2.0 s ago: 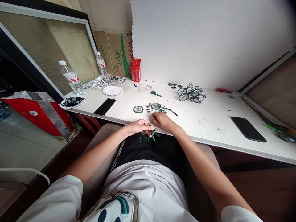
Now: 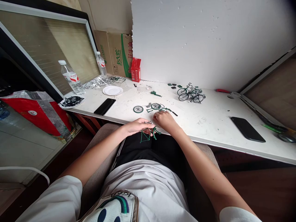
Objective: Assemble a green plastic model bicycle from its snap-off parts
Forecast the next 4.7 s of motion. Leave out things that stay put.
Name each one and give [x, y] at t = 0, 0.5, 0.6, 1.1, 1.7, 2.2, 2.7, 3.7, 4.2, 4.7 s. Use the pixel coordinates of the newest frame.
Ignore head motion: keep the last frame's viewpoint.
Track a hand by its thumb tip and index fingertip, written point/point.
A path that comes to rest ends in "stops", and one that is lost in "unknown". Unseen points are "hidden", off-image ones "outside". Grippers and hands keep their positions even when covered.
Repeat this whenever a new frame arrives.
left hand: [156, 127]/[154, 130] [155, 125]/[154, 128] [155, 125]/[153, 128] [155, 125]/[153, 128] [154, 125]/[152, 128] [154, 124]/[152, 127] [152, 127]/[154, 124] [153, 131]/[153, 127] [153, 132]/[150, 130] [152, 133]/[150, 132]
right hand: [155, 117]/[156, 119] [156, 118]/[158, 121] [156, 118]/[158, 122] [158, 121]/[156, 122] [159, 119]/[157, 121] [161, 120]/[159, 122] [156, 117]/[156, 118] [157, 125]/[155, 124] [155, 128]/[154, 128] [155, 130]/[154, 129]

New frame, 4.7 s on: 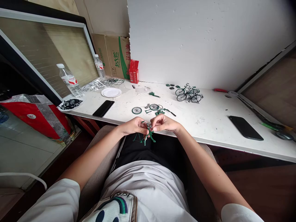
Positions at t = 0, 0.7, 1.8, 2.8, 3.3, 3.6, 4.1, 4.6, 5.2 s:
green model bicycle frame: [146, 133] [143, 134] [138, 136] [136, 137] [136, 140] [137, 142] [138, 145] [139, 144] [139, 135]
left hand: [150, 134]/[149, 132] [143, 132]/[147, 131] [137, 134]/[140, 134] [138, 137]/[141, 135] [137, 138]/[140, 137] [140, 142]/[142, 140] [141, 147]/[144, 143] [141, 145]/[144, 142] [139, 131]/[142, 132]
right hand: [153, 131]/[153, 130] [151, 130]/[149, 129] [145, 135]/[143, 135] [144, 135]/[142, 135] [143, 138]/[138, 139] [144, 143]/[141, 142] [144, 146]/[141, 146] [145, 144]/[142, 143] [145, 130]/[143, 131]

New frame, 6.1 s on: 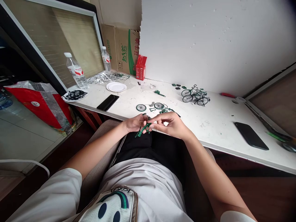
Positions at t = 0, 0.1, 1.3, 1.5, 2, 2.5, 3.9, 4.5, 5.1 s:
green model bicycle frame: [144, 127] [144, 128] [146, 128] [146, 128] [146, 120] [146, 120] [147, 126] [147, 121] [148, 116]
left hand: [146, 123]/[147, 126] [145, 123]/[147, 126] [148, 127]/[149, 127] [147, 125]/[148, 125] [148, 114]/[147, 118] [150, 120]/[151, 116] [149, 130]/[150, 124] [152, 120]/[152, 116] [154, 116]/[150, 111]
right hand: [151, 127]/[148, 123] [152, 127]/[148, 123] [152, 129]/[150, 128] [153, 127]/[149, 124] [151, 116]/[150, 115] [156, 113]/[156, 114] [152, 126]/[153, 128] [154, 115]/[157, 120] [155, 110]/[153, 114]

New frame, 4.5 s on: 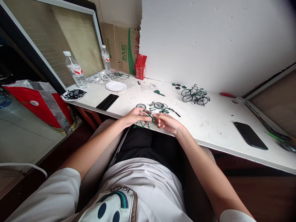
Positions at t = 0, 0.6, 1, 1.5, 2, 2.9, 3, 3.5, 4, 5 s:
green model bicycle frame: [147, 120] [148, 116] [151, 111] [155, 104] [157, 102] [155, 105] stops
left hand: [152, 120]/[151, 116] [154, 116]/[150, 110] [154, 111]/[149, 107] [158, 103]/[153, 101] [162, 103]/[159, 101] [160, 107]/[157, 104] stops
right hand: [154, 115]/[157, 120] [155, 110]/[153, 113] [163, 104]/[159, 107] [163, 104]/[161, 104] [165, 102]/[162, 98] [163, 103]/[160, 102] [162, 103]/[160, 103] stops

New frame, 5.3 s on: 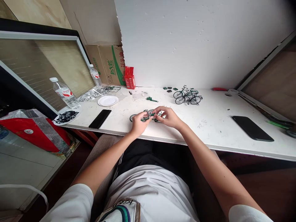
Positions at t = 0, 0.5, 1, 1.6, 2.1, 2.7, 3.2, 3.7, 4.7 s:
right hand: [155, 116]/[153, 114] [156, 116]/[152, 113] [155, 115]/[150, 114] [155, 115]/[150, 112] [158, 115]/[152, 106] [157, 114]/[156, 102] [156, 113]/[158, 100] [155, 115]/[156, 100] [154, 114]/[154, 104]

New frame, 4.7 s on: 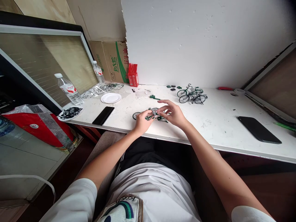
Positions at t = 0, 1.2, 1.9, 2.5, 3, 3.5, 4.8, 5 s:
right hand: [158, 112]/[158, 102] [160, 113]/[156, 114] stops

